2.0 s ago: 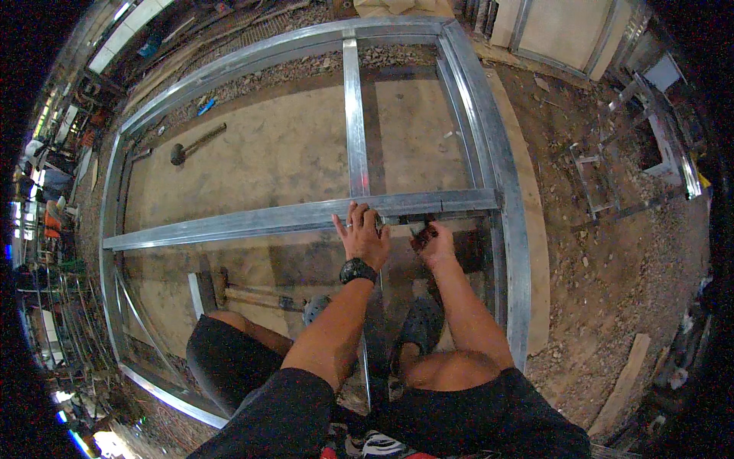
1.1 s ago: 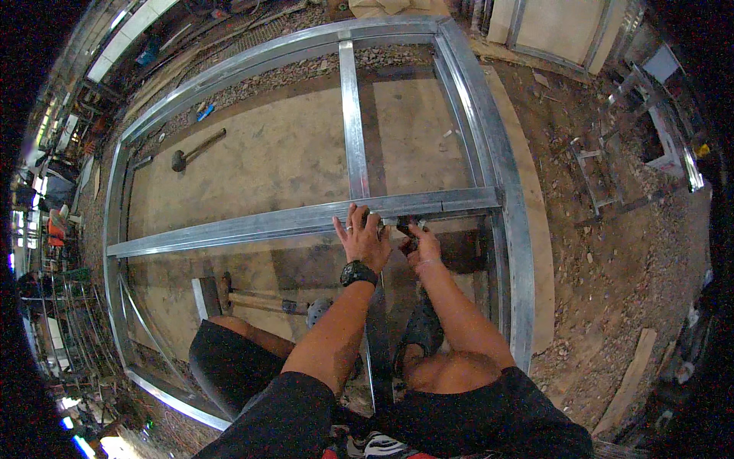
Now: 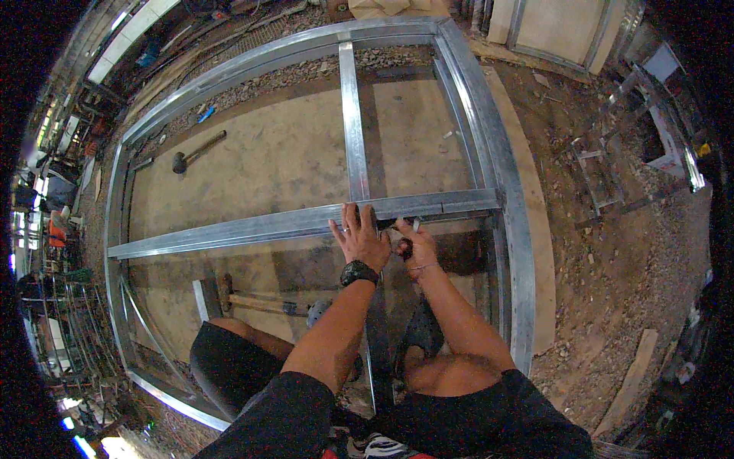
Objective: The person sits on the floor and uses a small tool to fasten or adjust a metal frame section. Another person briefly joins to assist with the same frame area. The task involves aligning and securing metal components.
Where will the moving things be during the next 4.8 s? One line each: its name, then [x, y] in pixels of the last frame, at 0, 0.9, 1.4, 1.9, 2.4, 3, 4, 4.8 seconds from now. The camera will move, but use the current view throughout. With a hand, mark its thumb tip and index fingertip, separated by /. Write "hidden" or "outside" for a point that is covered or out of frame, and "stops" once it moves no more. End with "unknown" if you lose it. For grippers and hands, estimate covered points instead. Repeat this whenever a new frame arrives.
dark metal sliding bolt latch: [406, 227] [407, 239] [415, 252] [403, 226] [406, 225] stops
left hand: [383, 233]/[367, 207] [388, 238]/[384, 230] [376, 231]/[366, 212] [384, 234]/[365, 199] stops
right hand: [399, 222]/[403, 226] [399, 241]/[398, 233] [414, 244]/[410, 244] [405, 218]/[402, 226] [406, 219]/[407, 228] [412, 222]/[410, 230] [411, 224]/[415, 229] [410, 225]/[415, 227]

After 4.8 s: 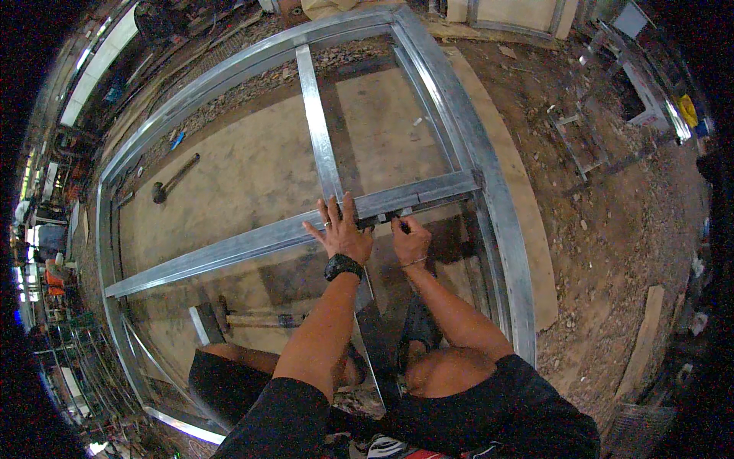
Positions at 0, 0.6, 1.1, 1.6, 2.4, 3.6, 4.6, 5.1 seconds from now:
dark metal sliding bolt latch: [393, 217] [393, 216] [393, 215] [391, 215] [395, 215] [380, 207] [391, 214] [392, 214]
small dark metal latch keeper: [365, 224] [365, 223] [363, 222] [364, 222] [365, 223] [352, 214] [363, 221] [364, 222]

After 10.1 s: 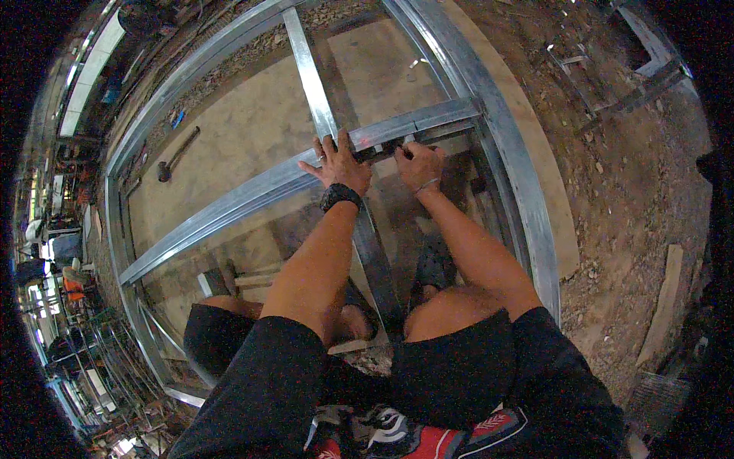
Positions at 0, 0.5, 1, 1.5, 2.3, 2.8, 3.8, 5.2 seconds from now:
small dark metal latch keeper: [362, 156] [364, 156] [364, 157] [365, 158] [364, 158] [363, 161] [343, 163] [382, 147]
left hand: [364, 164]/[341, 131] [368, 161]/[343, 131] [366, 164]/[342, 130] [365, 166]/[344, 132] [366, 165]/[343, 132] [368, 166]/[342, 134] [358, 160]/[346, 148] [386, 158]/[374, 128]

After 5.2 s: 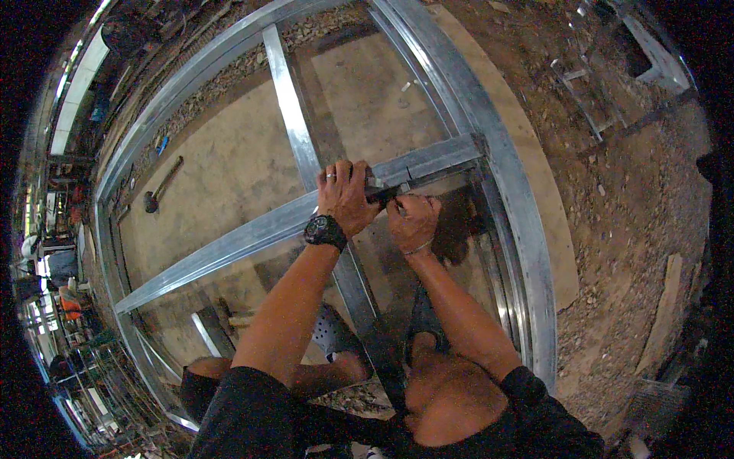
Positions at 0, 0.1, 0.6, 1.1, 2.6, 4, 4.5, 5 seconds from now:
dark metal sliding bolt latch: [392, 193] [392, 189] [392, 189] [377, 183] [402, 193] [405, 180] [413, 179] [412, 180]
right hand: [390, 201]/[396, 200] [391, 198]/[397, 199] [390, 197]/[396, 196] [379, 189]/[382, 170] [398, 166]/[397, 161] [412, 181]/[421, 185] stops

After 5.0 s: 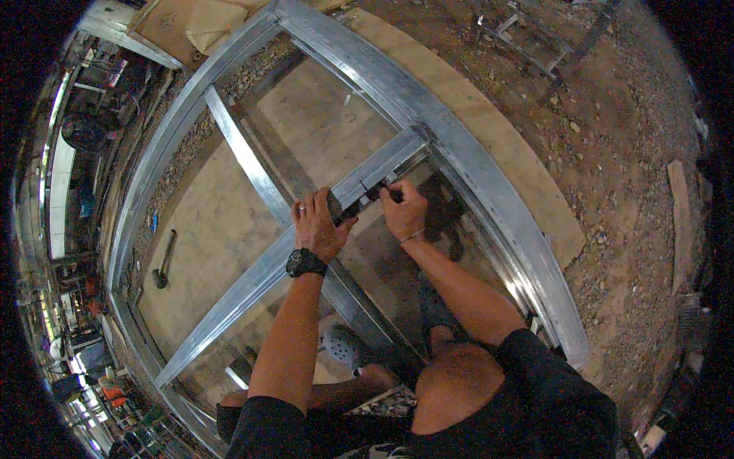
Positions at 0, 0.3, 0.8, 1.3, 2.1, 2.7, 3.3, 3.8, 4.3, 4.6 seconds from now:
small dark metal latch keeper: [338, 210] [337, 211] [337, 211] [339, 210] [342, 209] [337, 210] [340, 209] [339, 209] [339, 238] hidden
left hand: [352, 221]/[326, 190] [352, 222]/[325, 191] [352, 222]/[325, 191] [353, 220]/[324, 190] [355, 219]/[327, 189] [353, 219]/[326, 189] [353, 220]/[326, 188] [353, 220]/[328, 188] [345, 249]/[349, 233] [399, 266]/[398, 250]

